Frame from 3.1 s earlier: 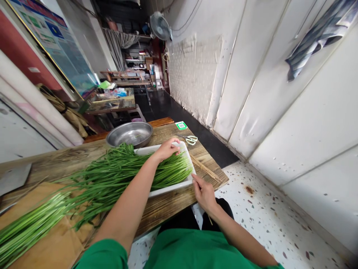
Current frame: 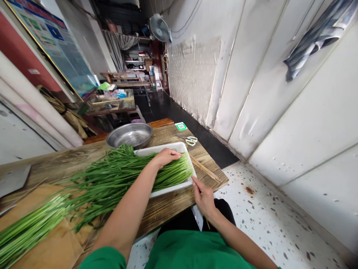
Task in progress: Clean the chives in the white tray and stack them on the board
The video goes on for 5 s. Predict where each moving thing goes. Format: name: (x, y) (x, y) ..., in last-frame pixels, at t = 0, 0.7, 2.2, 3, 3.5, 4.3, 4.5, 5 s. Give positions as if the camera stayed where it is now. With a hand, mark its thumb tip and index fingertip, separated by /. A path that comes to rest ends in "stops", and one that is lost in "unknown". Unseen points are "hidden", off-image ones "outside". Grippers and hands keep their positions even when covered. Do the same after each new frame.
bunch of green chives: (144, 169) (144, 170) (143, 170) (140, 168) (139, 169) (135, 168) stops
thin bamboo skewer: (201, 207) (201, 206) (201, 206) (203, 199) (201, 202) (201, 194) stops
left hand: (182, 157)/(183, 156) (181, 157)/(182, 157) (182, 157)/(182, 157) (183, 161)/(185, 162) (184, 164)/(184, 165) (179, 157)/(180, 158) (180, 159)/(180, 160) (177, 158)/(179, 156)

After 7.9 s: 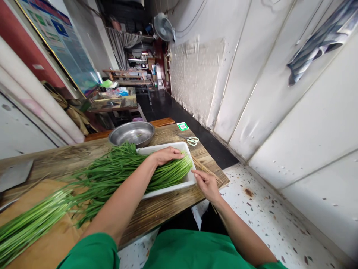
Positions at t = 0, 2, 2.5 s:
bunch of green chives: (140, 166) (143, 178) (130, 148)
thin bamboo skewer: (204, 189) (169, 142) (133, 93)
left hand: (184, 158)/(182, 161) (180, 157)/(181, 155) (177, 165)/(177, 161)
right hand: (196, 175)/(191, 171) (156, 138)/(159, 137) (128, 87)/(131, 89)

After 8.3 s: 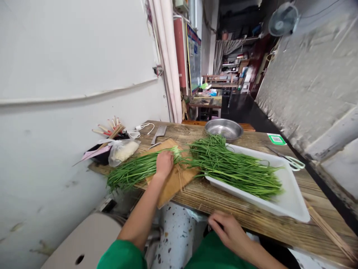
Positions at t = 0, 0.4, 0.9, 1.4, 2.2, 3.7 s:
thin bamboo skewer: (180, 179) (179, 181) (176, 171) (173, 171) (174, 176) (179, 180)
left hand: (175, 156)/(176, 154) (171, 150)/(171, 149) (160, 141)/(155, 133) (154, 151)/(159, 149) (159, 143)/(157, 147) (161, 148)/(161, 145)
right hand: (209, 221)/(208, 228) (177, 171)/(178, 173) (174, 168)/(171, 169) (174, 170)/(172, 171) (171, 160)/(167, 163) (177, 169)/(171, 170)

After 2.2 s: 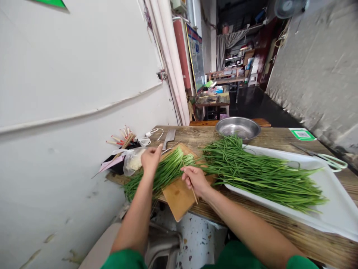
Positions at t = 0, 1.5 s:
right hand: (186, 169)/(182, 172) (193, 178)/(187, 179)

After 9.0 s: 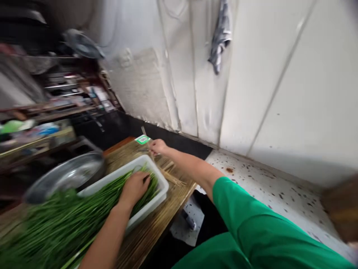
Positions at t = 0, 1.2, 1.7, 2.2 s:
thin bamboo skewer: hidden (165, 191) (175, 210) (175, 212)
left hand: (147, 180)/(149, 178) (146, 183)/(149, 183) (141, 182)/(143, 181) (138, 183)/(139, 184)

